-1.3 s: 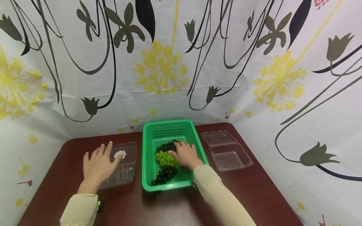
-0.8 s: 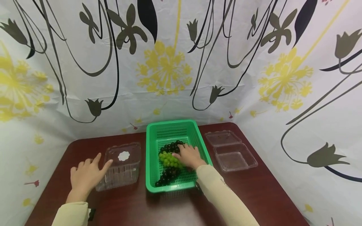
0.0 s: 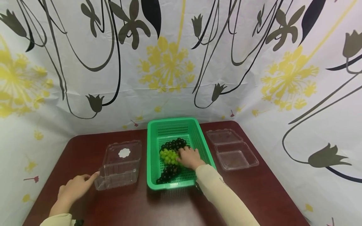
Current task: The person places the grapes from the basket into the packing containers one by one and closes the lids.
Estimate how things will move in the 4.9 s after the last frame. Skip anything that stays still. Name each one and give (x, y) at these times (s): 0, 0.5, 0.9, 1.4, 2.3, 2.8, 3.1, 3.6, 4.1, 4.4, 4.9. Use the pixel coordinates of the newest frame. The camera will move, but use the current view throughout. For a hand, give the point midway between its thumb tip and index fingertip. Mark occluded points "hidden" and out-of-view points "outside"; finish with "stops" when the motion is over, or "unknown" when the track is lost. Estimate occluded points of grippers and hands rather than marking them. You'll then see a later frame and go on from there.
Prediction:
green grape bunch: (170, 156) (170, 156) (170, 156) (170, 156) (171, 155) (171, 154) (172, 154) (172, 151) (167, 146) (165, 144) (152, 147)
left hand: (97, 176) (101, 185) (104, 190) (106, 195) stops
right hand: (181, 156) (181, 157) (181, 158) (182, 159) (184, 157) (183, 154) (184, 153) (183, 149) (179, 143) (177, 140) (165, 142)

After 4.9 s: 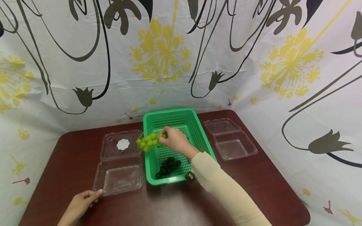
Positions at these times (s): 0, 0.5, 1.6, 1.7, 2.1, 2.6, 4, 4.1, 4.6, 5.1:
green grape bunch: (149, 142) (136, 150) (119, 165) (119, 166) (117, 173) (117, 176) (119, 180) stops
right hand: (163, 137) (149, 143) (129, 159) (128, 160) (128, 167) (129, 170) (138, 177) stops

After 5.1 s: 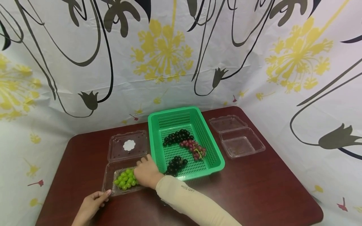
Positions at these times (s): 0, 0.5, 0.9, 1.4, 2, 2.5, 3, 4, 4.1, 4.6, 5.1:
right hand: (145, 178) (136, 169) (140, 160) (162, 144) (181, 150) (186, 154) (182, 161) (182, 162) (182, 162) (181, 160) (179, 164)

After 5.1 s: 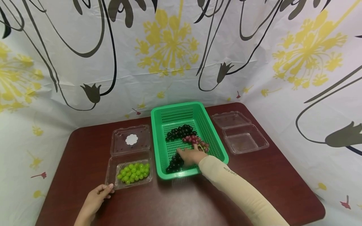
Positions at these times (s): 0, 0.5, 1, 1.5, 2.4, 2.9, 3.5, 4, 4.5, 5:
black grape bunch: (175, 163) (175, 163) (175, 162) (175, 159) (169, 151) (163, 144) (151, 144) (139, 151) (124, 156) (117, 159)
right hand: (182, 159) (183, 157) (182, 156) (182, 153) (178, 143) (173, 138) (161, 136) (147, 141) (133, 147) (126, 151)

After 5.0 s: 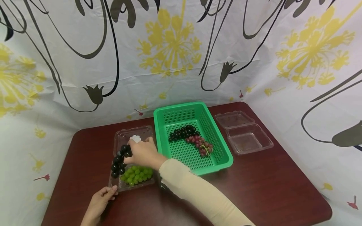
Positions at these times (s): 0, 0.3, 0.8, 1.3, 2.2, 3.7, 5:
black grape bunch: (120, 161) (119, 165) (123, 168) stops
right hand: (130, 152) (128, 158) (131, 159) (131, 162) (134, 162) (129, 160) (142, 164)

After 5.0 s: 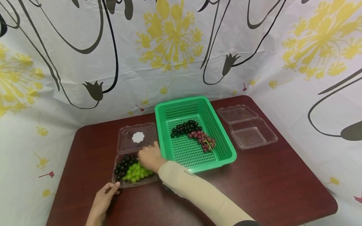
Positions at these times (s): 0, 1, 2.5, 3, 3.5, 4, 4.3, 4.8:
left hand: (122, 186) (122, 186) (124, 186) (121, 183) (115, 174) (116, 160) (118, 155) (119, 152)
right hand: (144, 161) (124, 172) (125, 173) (130, 158) (145, 149) (152, 146) stops

